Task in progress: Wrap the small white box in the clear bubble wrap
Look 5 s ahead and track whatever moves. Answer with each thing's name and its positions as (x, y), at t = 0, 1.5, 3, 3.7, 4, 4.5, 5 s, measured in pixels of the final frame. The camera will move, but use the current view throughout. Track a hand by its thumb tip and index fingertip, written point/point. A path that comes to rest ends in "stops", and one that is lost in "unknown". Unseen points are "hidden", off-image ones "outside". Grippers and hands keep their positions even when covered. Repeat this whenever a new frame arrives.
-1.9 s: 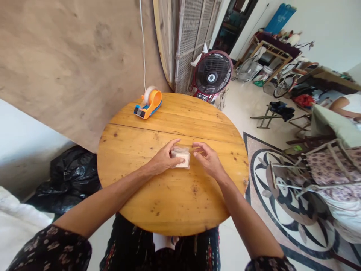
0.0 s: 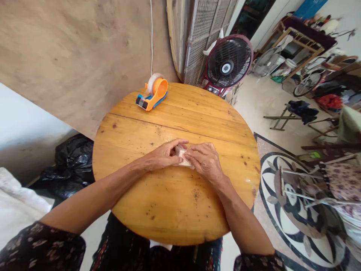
left hand: (185, 159)/(189, 143) (181, 159)/(185, 138) (184, 153)/(184, 150) (182, 152)/(183, 147) (180, 150)/(180, 141) (182, 150)/(181, 137) (180, 156)/(186, 150)
right hand: (187, 155)/(185, 156) (191, 161)/(191, 139) (196, 164)/(195, 165) (198, 164)/(196, 163) (199, 166)/(196, 147) (195, 165)/(194, 146) (192, 164)/(191, 154)

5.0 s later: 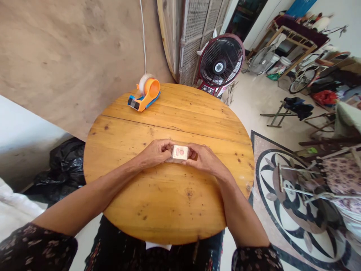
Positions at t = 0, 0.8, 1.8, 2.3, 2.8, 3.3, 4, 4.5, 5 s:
left hand: (171, 155)/(178, 149) (175, 161)/(179, 145) (174, 164)/(180, 143) (171, 164)/(180, 141) (164, 162)/(166, 163) (168, 161)/(167, 163) (165, 156)/(170, 152) (167, 156)/(167, 161) (167, 153)/(173, 147)
right hand: (183, 163)/(183, 152) (184, 165)/(182, 147) (183, 167)/(182, 141) (185, 166)/(183, 143) (189, 165)/(190, 161) (189, 162)/(189, 163) (192, 162)/(192, 160) (189, 161)/(187, 163) (189, 163)/(188, 156)

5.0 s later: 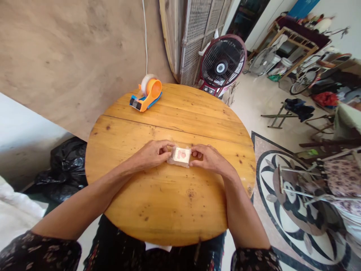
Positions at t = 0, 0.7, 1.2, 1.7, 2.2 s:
left hand: (169, 153)/(175, 147) (177, 166)/(182, 144) (181, 164)/(186, 151) (181, 164)/(186, 149) (179, 167)/(184, 144)
right hand: (191, 163)/(190, 156) (186, 157)/(185, 151) (185, 165)/(185, 146) (184, 166)/(183, 144) (187, 169)/(185, 144)

